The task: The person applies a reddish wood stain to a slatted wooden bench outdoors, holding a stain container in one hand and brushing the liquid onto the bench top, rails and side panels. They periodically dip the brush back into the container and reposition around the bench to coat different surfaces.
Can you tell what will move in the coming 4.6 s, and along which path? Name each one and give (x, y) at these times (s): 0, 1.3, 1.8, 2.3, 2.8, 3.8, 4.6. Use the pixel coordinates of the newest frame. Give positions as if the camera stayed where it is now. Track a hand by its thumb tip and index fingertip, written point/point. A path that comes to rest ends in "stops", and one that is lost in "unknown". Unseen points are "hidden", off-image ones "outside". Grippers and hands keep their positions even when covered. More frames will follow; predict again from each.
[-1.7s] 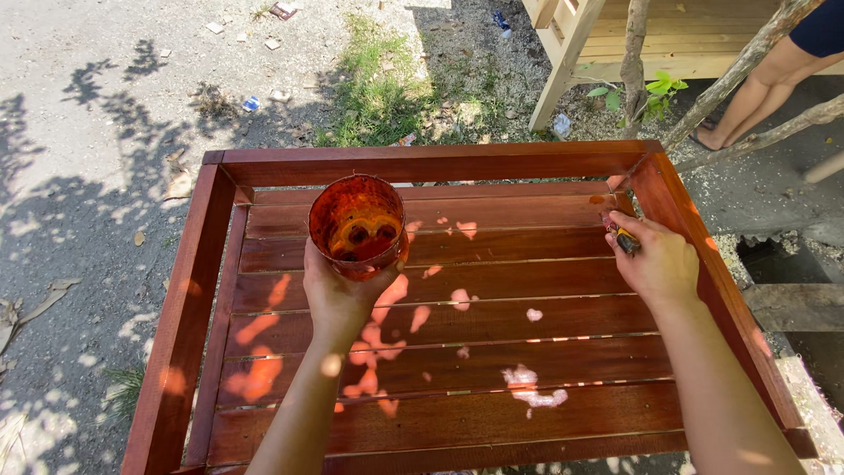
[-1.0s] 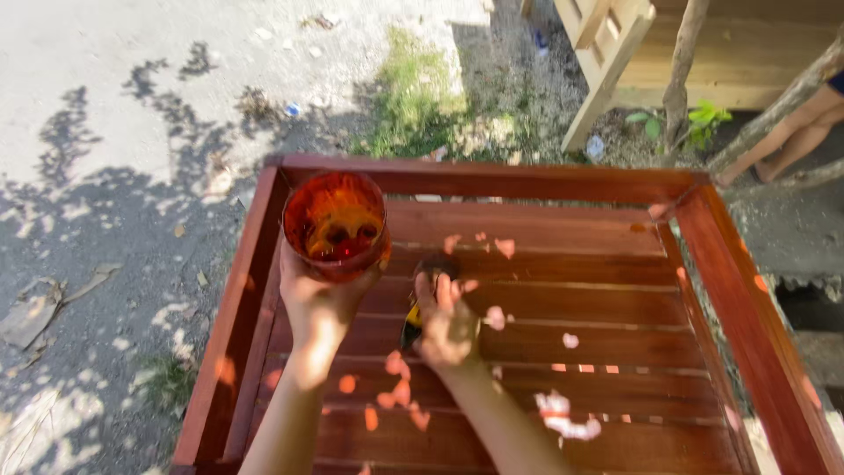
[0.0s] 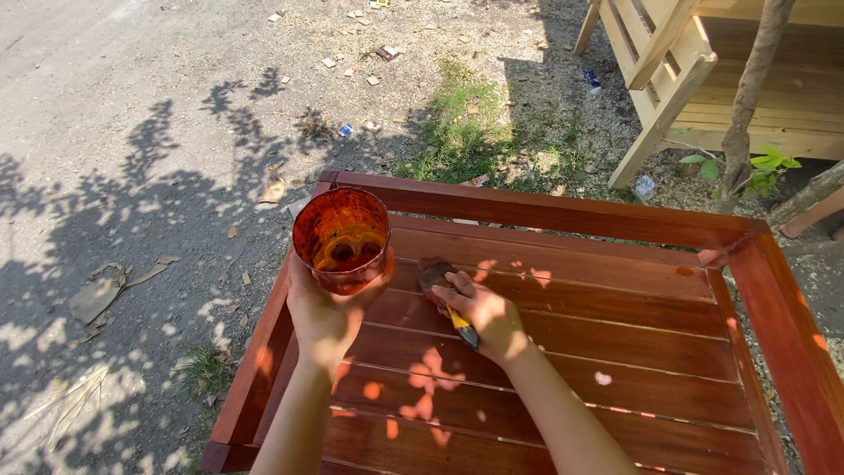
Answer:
red-stained plastic cup: (342, 239) (547, 319) (555, 322) (580, 313) (612, 318) (442, 245) (442, 247)
paintbrush with yellow and black handle: (450, 305) (603, 339) (561, 333) (643, 329) (717, 357) (534, 266) (601, 269)
left hand: (387, 276)/(326, 239) (538, 358)/(518, 279) (541, 342)/(530, 286) (569, 352)/(551, 277) (604, 366)/(581, 283) (464, 282)/(416, 235) (465, 282)/(413, 236)
right hand: (458, 313)/(436, 286) (575, 346)/(585, 312) (541, 339)/(551, 315) (618, 319)/(626, 304) (728, 346)/(715, 340) (533, 261)/(534, 259) (596, 265)/(602, 262)

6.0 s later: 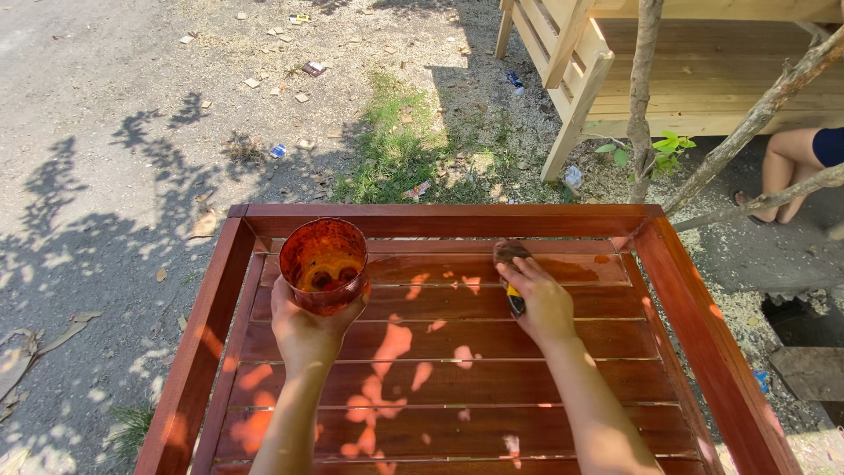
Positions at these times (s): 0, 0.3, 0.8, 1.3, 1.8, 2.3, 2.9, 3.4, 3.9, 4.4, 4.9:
red-stained plastic cup: (324, 267) (332, 267) (357, 271) (427, 280) (472, 284) (464, 285) (480, 280) (485, 277) (473, 271) (433, 271) (409, 268)
paintbrush with yellow and black handle: (510, 277) (494, 279) (560, 284) (580, 302) (584, 288) (597, 277) (596, 276) (597, 280) (589, 269) (579, 275) (507, 273)
left hand: (366, 294)/(310, 264) (371, 291)/(320, 263) (392, 300)/(341, 266) (450, 314)/(402, 272) (497, 319)/(467, 278) (486, 327)/(445, 274) (503, 315)/(477, 272) (509, 313)/(476, 264) (497, 313)/(454, 261) (450, 307)/(407, 262) (439, 302)/(392, 264)
right hand: (518, 300)/(501, 267) (488, 292)/(484, 265) (556, 293)/(552, 268) (579, 318)/(573, 286) (572, 297)/(587, 271) (600, 306)/(588, 264) (598, 282)/(594, 256) (601, 282)/(595, 252) (584, 294)/(580, 260) (584, 295)/(568, 271) (510, 294)/(497, 277)

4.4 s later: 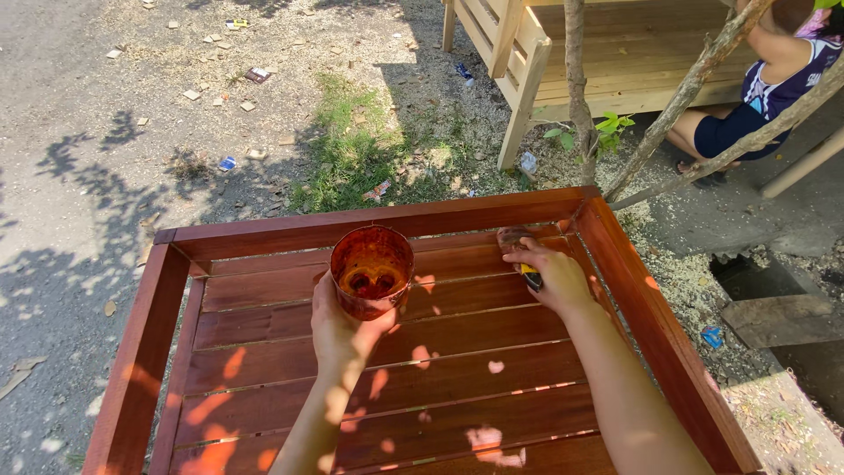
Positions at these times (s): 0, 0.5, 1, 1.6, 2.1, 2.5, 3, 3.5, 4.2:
red-stained plastic cup: (372, 272) (346, 272) (281, 282) (203, 310) (201, 302) (194, 319) (233, 303) (312, 294) (340, 302)
paintbrush with yellow and black handle: (521, 259) (453, 265) (436, 259) (298, 272) (412, 257) (291, 293) (387, 297) (477, 257) (344, 292)
left hand: (392, 306)/(344, 266) (379, 303)/(330, 269) (318, 307)/(260, 284) (253, 328)/(185, 310) (252, 322)/(190, 299) (247, 332)/(175, 313) (283, 322)/(223, 299) (338, 323)/(274, 287) (334, 331)/(300, 284)
right hand: (527, 278)/(510, 256) (457, 285)/(443, 270) (434, 273)/(419, 256) (310, 287)/(282, 274) (406, 267)/(401, 249) (303, 310)/(272, 295) (412, 317)/(374, 302) (464, 261)/(458, 238) (323, 304)/(328, 277)

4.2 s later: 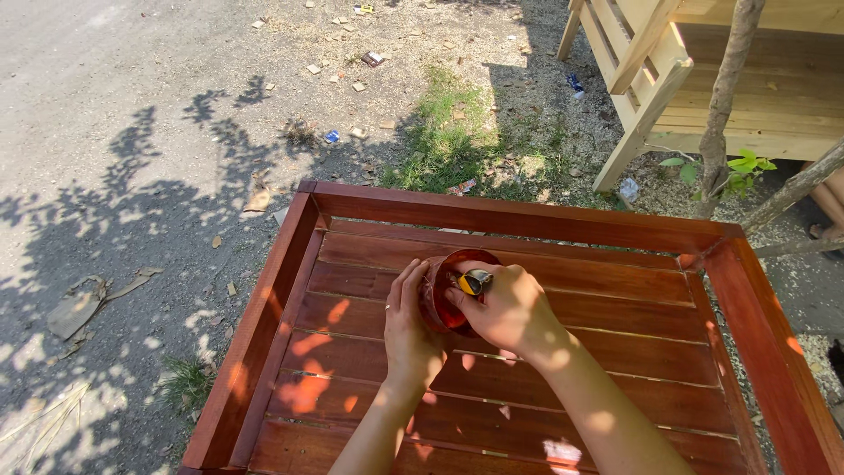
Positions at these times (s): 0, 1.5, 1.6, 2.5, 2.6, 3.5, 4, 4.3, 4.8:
red-stained plastic cup: (455, 290) (324, 302) (321, 302) (325, 299) (323, 299) (326, 306) (331, 305) (339, 298) (342, 297)
paintbrush with yellow and black handle: (467, 282) (410, 231) (393, 223) (366, 225) (376, 230) (406, 236) (381, 235) (481, 258) (406, 248)
left hand: (440, 316)/(424, 264) (365, 321)/(308, 296) (362, 320)/(303, 297) (365, 317)/(303, 294) (365, 317)/(303, 293) (367, 324)/(305, 291) (370, 328)/(313, 296) (378, 321)/(325, 287) (384, 320)/(333, 288)
right hand: (446, 288)/(453, 264) (401, 222)/(405, 217) (381, 216)/(386, 212) (360, 218)/(366, 214) (369, 223)/(377, 218) (398, 231)/(402, 224) (374, 227)/(382, 221) (476, 250)/(486, 248) (398, 241)/(408, 236)

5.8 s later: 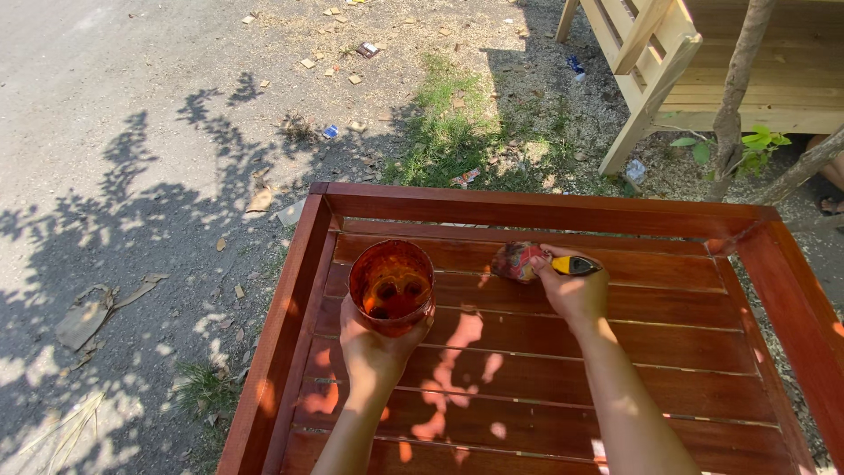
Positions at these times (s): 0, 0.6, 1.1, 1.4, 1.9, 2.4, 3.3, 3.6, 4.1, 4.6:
red-stained plastic cup: (392, 286) (390, 280) (402, 278) (429, 281) (470, 281) (428, 285) (342, 323) (350, 314) (354, 307) (359, 309)
paintbrush with yellow and black handle: (543, 263) (673, 286) (498, 295) (688, 298) (631, 333) (650, 297) (397, 255) (370, 245) (414, 252) (396, 243)
left hand: (429, 319)/(381, 282) (430, 314)/(400, 281) (444, 310)/(393, 270) (469, 316)/(415, 276) (508, 317)/(458, 273) (469, 317)/(414, 275) (392, 333)/(323, 310) (394, 326)/(328, 310) (396, 322)/(332, 300) (399, 328)/(334, 305)
right hand: (534, 259)/(543, 249) (661, 290)/(685, 267) (510, 316)/(490, 277) (682, 318)/(687, 277) (636, 359)/(631, 310) (640, 301)/(659, 274) (397, 259)/(379, 242) (387, 257)/(356, 241) (422, 267)/(397, 255) (400, 255)/(381, 250)

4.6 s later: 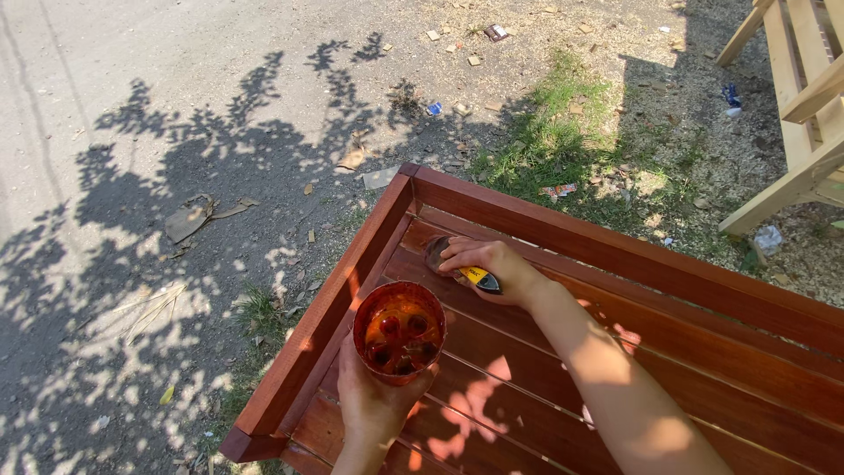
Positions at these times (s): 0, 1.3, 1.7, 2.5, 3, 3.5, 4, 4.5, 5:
red-stained plastic cup: (398, 332) (511, 358) (524, 361) (484, 353) (534, 357) (551, 362) (552, 366) (496, 345) (409, 333)
paintbrush with yellow and black handle: (460, 267) (815, 465) (790, 415) (592, 318) outside outside (830, 459) (737, 431) (543, 303)
left hand: (435, 368)/(375, 319) (539, 413)/(496, 337) (545, 421)/(501, 341) (520, 407)/(478, 338) (509, 363)/(513, 334) (509, 364)/(520, 341) (512, 359)/(525, 334) (523, 397)/(483, 332) (443, 380)/(390, 322)
right hand: (461, 281)/(443, 269) outside/(783, 446) (767, 429)/(758, 395) (576, 344)/(570, 315) (838, 466)/(817, 423) (835, 447)/outside (788, 461)/(799, 428) (724, 424)/(730, 404) (530, 322)/(533, 309)

